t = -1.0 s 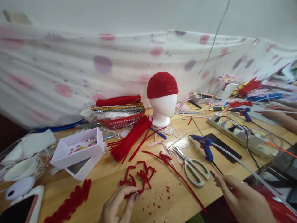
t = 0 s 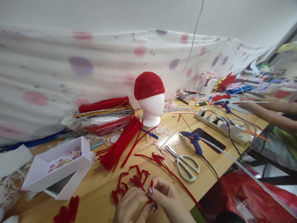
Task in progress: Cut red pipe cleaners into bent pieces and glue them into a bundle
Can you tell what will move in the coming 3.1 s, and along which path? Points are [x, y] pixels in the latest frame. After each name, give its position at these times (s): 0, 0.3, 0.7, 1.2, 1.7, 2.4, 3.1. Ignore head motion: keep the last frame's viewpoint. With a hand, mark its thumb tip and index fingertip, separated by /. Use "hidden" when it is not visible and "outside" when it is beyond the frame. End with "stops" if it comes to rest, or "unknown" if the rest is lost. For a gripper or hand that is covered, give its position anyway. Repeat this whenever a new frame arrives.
short bent red pipe cleaner: [151, 189] [161, 196] [157, 209] [98, 204] [107, 197] stops
left hand: [147, 201]/[153, 205] [158, 208]/[164, 215] outside [100, 211]/[103, 206] [110, 219]/[108, 203] [167, 212]/[141, 196] [203, 207]/[176, 181]
right hand: [149, 189]/[152, 194] [160, 193]/[162, 199] [162, 205]/[159, 206] unknown

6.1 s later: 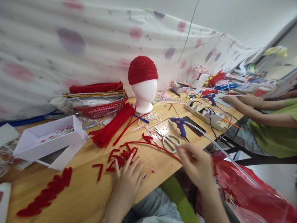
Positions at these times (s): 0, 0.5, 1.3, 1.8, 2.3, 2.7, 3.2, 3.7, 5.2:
scissors with pale handles: [165, 139] [165, 139] [165, 139] [165, 139] [165, 139] [165, 138] [174, 132] [176, 136] [159, 167]
bundle of red pipe cleaner loops: [147, 138] [148, 131] [140, 154] [137, 158] [132, 149] [121, 154] [123, 153] [127, 154] [135, 155]
left hand: [139, 173]/[145, 165] [124, 168]/[130, 161] [138, 150]/[141, 152] [136, 157]/[139, 155] [135, 153]/[134, 152] [122, 156]/[124, 162] [123, 156]/[122, 162] [127, 158]/[125, 163] [128, 165]/[132, 161]
right hand: [176, 147]/[175, 142] [147, 124]/[146, 126] [144, 144]/[141, 143] [145, 154]/[143, 152] [135, 158]/[138, 156] [170, 142]/[171, 138] [177, 140]/[178, 138] [177, 140]/[179, 142] [165, 163]/[167, 168]

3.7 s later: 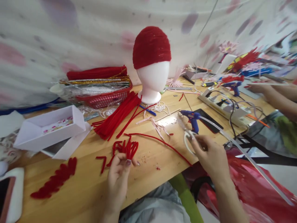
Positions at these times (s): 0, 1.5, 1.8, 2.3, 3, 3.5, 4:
scissors with pale handles: [188, 133] [165, 169] [167, 169] [168, 169] [161, 178] stops
bundle of red pipe cleaner loops: [130, 151] [138, 153] [139, 154] [138, 154] [132, 160] stops
left hand: [130, 158]/[128, 161] [131, 166]/[135, 165] [131, 167]/[138, 167] [131, 167]/[137, 168] [135, 166]/[138, 170] stops
right hand: [189, 139]/[190, 140] [173, 167]/[176, 172] [173, 167]/[176, 171] [175, 167]/[178, 173] [167, 180]/[170, 187] [166, 182]/[169, 190] [166, 181]/[170, 191]

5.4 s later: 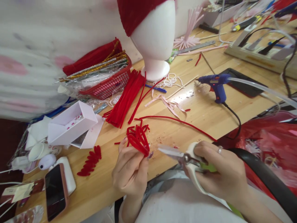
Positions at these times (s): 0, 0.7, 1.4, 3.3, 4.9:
scissors with pale handles: [187, 159] [198, 112] [194, 113] stops
blue hot glue gun: [216, 84] [216, 84] [216, 84] hidden [168, 136]
bundle of red pipe cleaner loops: [139, 142] [150, 136] [159, 142] [147, 136] [151, 145]
left hand: [145, 153]/[147, 155] [148, 148]/[146, 144] [154, 153]/[158, 155] [147, 145]/[146, 142] [153, 145]/[157, 145]
right hand: [189, 156]/[197, 162] [201, 116]/[203, 113] [162, 143]/[162, 146] unknown

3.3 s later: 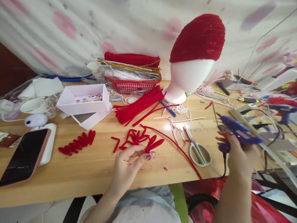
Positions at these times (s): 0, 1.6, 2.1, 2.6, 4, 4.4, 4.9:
blue hot glue gun: hidden [175, 154] [189, 166] hidden [187, 171] stops
bundle of red pipe cleaner loops: [153, 145] [152, 155] [147, 154] [151, 160] [149, 159] [148, 158] [146, 156]
left hand: [151, 152]/[149, 150] [156, 156]/[156, 157] [152, 155]/[149, 156] [157, 163]/[154, 164] [154, 161]/[152, 162] [153, 162]/[152, 162] [151, 159]/[150, 159]

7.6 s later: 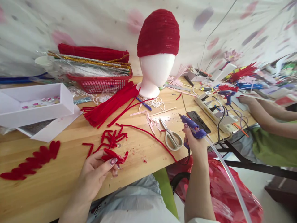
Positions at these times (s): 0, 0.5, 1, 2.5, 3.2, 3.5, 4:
blue hot glue gun: [183, 131] [190, 124] stops
bundle of red pipe cleaner loops: [115, 156] [110, 153] [76, 152] [112, 150] [136, 152] [131, 159] [114, 149]
single red pipe cleaner loop: [121, 137] [121, 137] [121, 137] [138, 136] [136, 134] [136, 142] [117, 134]
left hand: [121, 161]/[115, 159] [115, 157]/[110, 154] [83, 156]/[74, 153] [115, 152]/[114, 154] [138, 153]/[140, 154] [136, 159]/[133, 160] [114, 148]/[115, 148]

